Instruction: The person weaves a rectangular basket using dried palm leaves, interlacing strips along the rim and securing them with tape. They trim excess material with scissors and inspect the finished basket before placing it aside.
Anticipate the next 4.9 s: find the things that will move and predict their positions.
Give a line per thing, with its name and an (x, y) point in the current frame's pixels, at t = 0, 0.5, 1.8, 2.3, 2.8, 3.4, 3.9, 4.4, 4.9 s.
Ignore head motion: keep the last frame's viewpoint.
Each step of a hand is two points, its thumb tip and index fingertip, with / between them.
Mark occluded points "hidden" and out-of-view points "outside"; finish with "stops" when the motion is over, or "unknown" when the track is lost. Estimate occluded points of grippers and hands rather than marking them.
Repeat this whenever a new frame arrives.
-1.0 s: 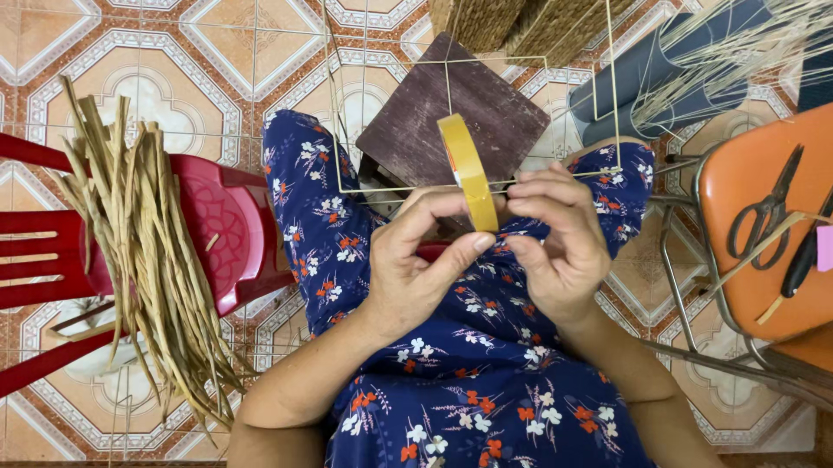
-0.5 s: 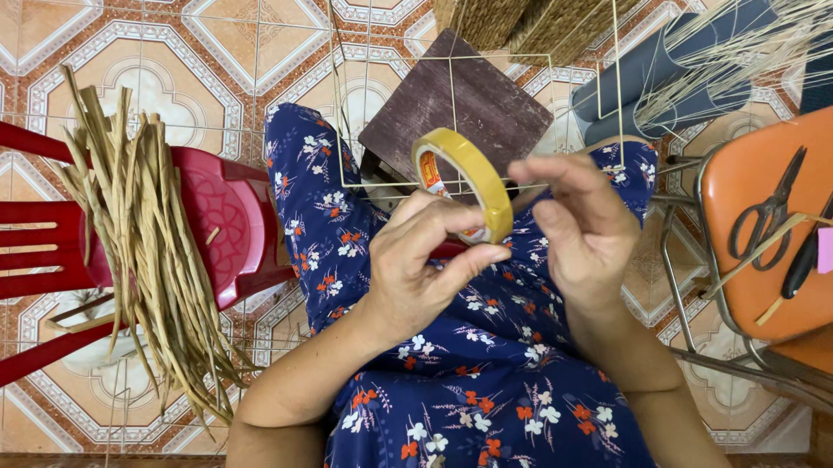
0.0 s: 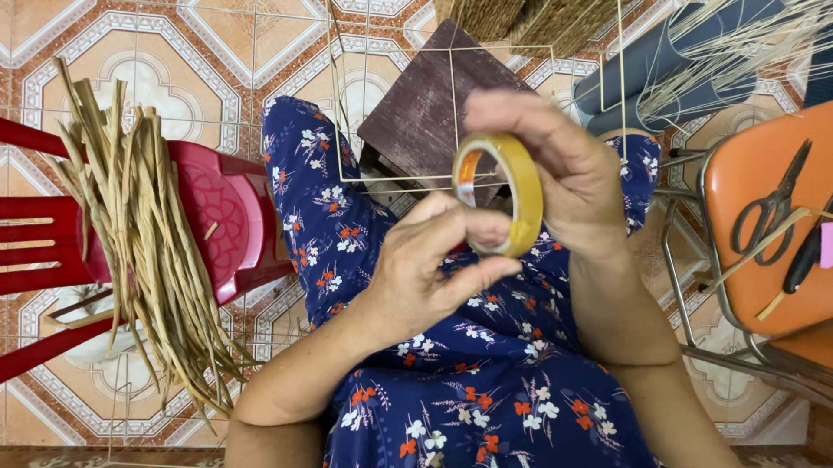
yellow tape roll: (497, 195) (458, 172) (458, 179) (463, 182) (455, 188) (466, 170) (484, 145) (451, 186) (438, 243)
left hand: (515, 271)/(507, 232) (507, 236)/(479, 207) (482, 233)/(475, 216) (475, 226)/(468, 214) (472, 227)/(460, 220) (476, 222)/(460, 204) (457, 211)/(438, 210) (432, 229)/(424, 212) (371, 254)/(366, 243)
right hand: (504, 160)/(499, 112) (513, 217)/(497, 194) (497, 235)/(495, 212) (500, 231)/(497, 205) (492, 237)/(490, 214) (493, 223)/(493, 199) (472, 204)/(490, 186) (483, 209)/(497, 165) (468, 264)/(460, 250)

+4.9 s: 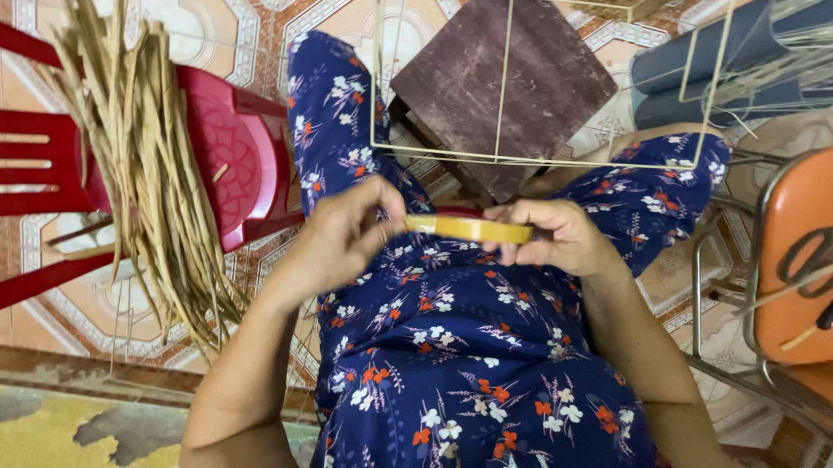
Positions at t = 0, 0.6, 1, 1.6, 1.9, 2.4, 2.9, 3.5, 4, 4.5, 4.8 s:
yellow tape roll: (471, 230) (438, 177) (426, 176) (740, 213) (730, 194) (734, 185) (739, 177) (735, 185) (722, 190) (726, 182) (693, 289)
rectangular wire basket frame: (527, 39) (527, 39) (540, 53) (568, 59) (574, 63) (595, 59) (577, 58) (571, 58) (527, 40) (570, 66) (645, 134)
left hand: (398, 232)/(395, 220) (378, 141)/(368, 134) (378, 150)/(368, 130) (381, 140)/(370, 125) (371, 148)/(357, 133) (394, 165)/(389, 162) (475, 168)/(484, 152) (550, 182)/(564, 165) (637, 195)/(645, 187) (729, 230)/(686, 206) (674, 323)/(625, 283)
right hand: (499, 256)/(493, 239) (457, 193)/(454, 196) (453, 191)/(449, 195) (732, 227)/(744, 221) (701, 205)/(717, 200) (700, 192)/(718, 196) (705, 197)/(727, 201) (693, 199)/(709, 202) (674, 194)/(694, 207) (724, 226)/(742, 203) (717, 340)/(721, 283)

